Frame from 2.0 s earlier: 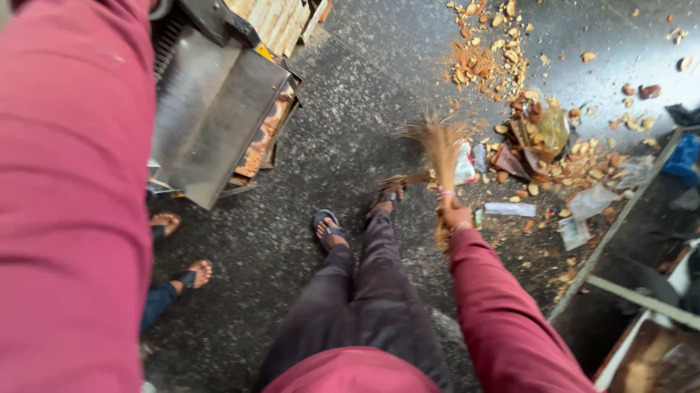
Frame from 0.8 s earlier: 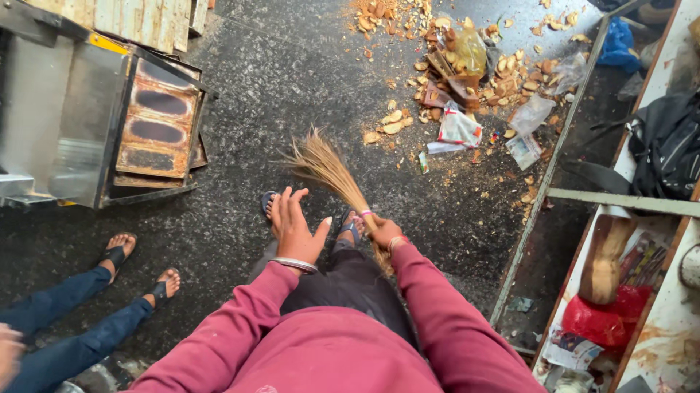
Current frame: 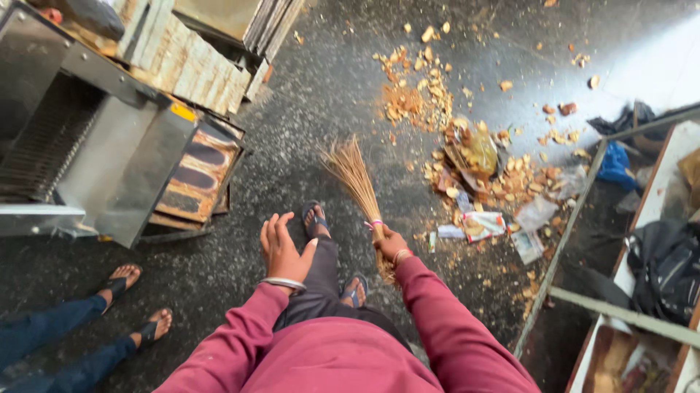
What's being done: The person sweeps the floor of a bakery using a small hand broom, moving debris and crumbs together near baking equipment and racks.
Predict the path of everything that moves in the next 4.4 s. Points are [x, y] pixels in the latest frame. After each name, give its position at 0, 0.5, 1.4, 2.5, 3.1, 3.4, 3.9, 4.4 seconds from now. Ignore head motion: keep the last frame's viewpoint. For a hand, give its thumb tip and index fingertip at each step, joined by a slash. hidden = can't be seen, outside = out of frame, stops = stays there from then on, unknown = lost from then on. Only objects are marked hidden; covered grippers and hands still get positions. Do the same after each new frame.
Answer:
small straw hand broom: [365, 202] [406, 153] [414, 115] [367, 132] [421, 165] [368, 125] [320, 32] [325, 41]
heap of bread scraps and crumbs: [413, 96] [413, 96] [406, 77] [430, 18] [447, 101] [406, 29] stops
left hand: [312, 240]/[288, 213] [320, 134]/[298, 97] [340, 115]/[311, 87] [325, 105]/[306, 74] [263, 129]/[241, 94] [281, 100]/[260, 63] [252, 33]/[213, 4] [269, 38]/[233, 17]
right hand: [374, 236]/[380, 224] [391, 169]/[392, 165] [401, 137]/[402, 138] [359, 163]/[364, 161] [409, 171]/[404, 176] [357, 153]/[366, 141] [332, 53]/[331, 45] [323, 48]/[327, 56]

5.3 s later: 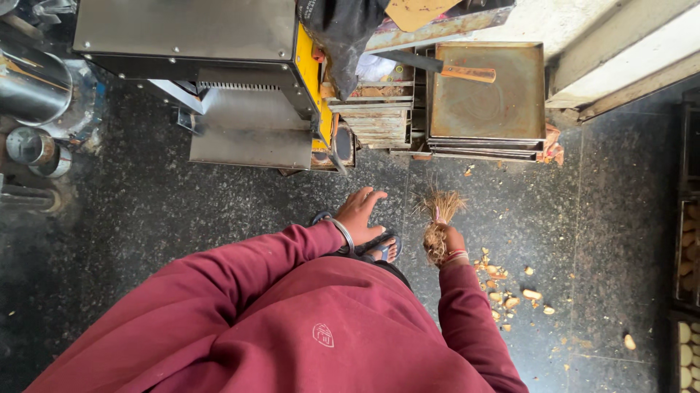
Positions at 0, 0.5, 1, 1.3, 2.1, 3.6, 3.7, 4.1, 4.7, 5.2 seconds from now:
small straw hand broom: [440, 222] [464, 218] [473, 221] [480, 213] [548, 219] [623, 187] [615, 144] [635, 166] [619, 126] [587, 265]
left hand: [380, 229]/[384, 195] [393, 243]/[398, 209] [411, 230]/[414, 198] [413, 231]/[419, 202] [498, 173]/[512, 151] [638, 135]/[647, 109] [634, 133]/[644, 107] [629, 110]/[637, 78] [628, 130]/[645, 98] [613, 143]/[643, 116]
right hand: [440, 218]/[434, 221] [457, 237]/[456, 241] [454, 231]/[453, 228] [462, 229]/[464, 228] [529, 217]/[529, 222] [601, 203]/[599, 200] [609, 174]/[605, 170] [606, 160]/[603, 157] [621, 137]/[604, 143] [575, 279]/[573, 280]

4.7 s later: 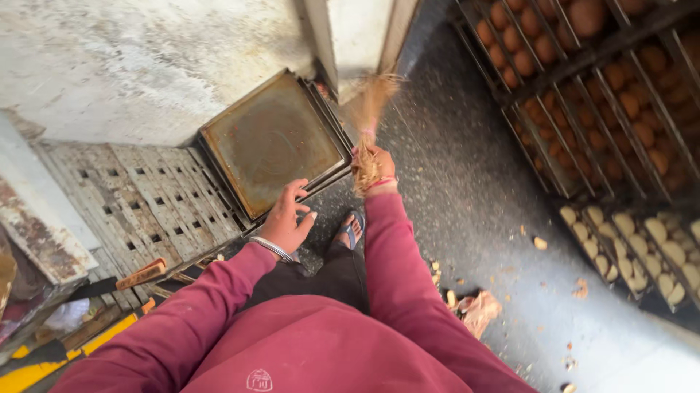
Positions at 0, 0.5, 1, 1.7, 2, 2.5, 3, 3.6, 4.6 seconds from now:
small straw hand broom: [369, 133] [418, 274] [361, 295] [326, 316] outside [334, 379] outside [383, 205] [447, 157]
heap of bread scraps and crumbs: [440, 284] [440, 284] [440, 284] [440, 284] outside stops
left hand: [314, 216]/[305, 182] [303, 245]/[307, 207] [289, 325]/[311, 298] outside outside outside [318, 367]/[344, 345] [334, 213]/[348, 180] [376, 189]/[370, 162]
right hand: [374, 144]/[370, 152] [411, 299]/[416, 293] [344, 319]/[363, 314] [321, 357]/[329, 353] outside outside outside [375, 234]/[382, 226] [433, 163]/[435, 167]

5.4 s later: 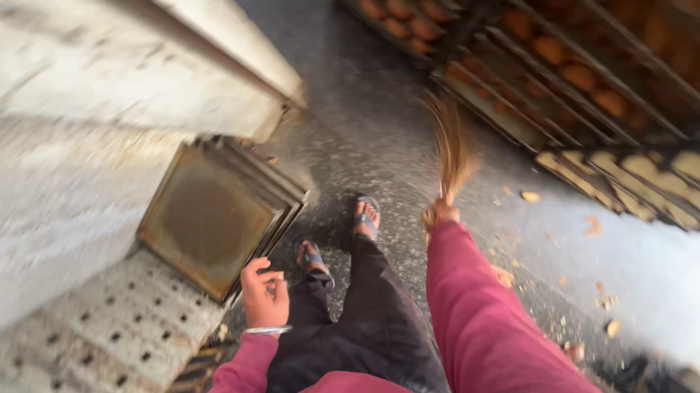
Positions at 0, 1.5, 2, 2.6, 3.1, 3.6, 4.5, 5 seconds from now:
small straw hand broom: [448, 180] [470, 273] [455, 285] [404, 299] outside [437, 360] [468, 300] [515, 387]
crumpled peach plastic bag: [502, 277] [502, 277] [502, 277] [502, 277] [524, 343] [545, 386] [545, 386] [565, 382]
heap of bread scraps and crumbs: [481, 381] [481, 381] [481, 381] [481, 381] outside stops
left hand: [280, 278]/[266, 260] [346, 267]/[369, 247] [341, 264]/[360, 251] outside/[465, 390] [390, 367]/[427, 354] [419, 392]/[457, 378] [444, 353]/[471, 326] [509, 271]/[553, 247]
right hand: [429, 199]/[434, 199] [415, 296]/[423, 297] [433, 296]/[439, 290] [388, 339]/[403, 327] outside outside/[418, 385] [440, 337]/[455, 328] [497, 369]/[490, 367]

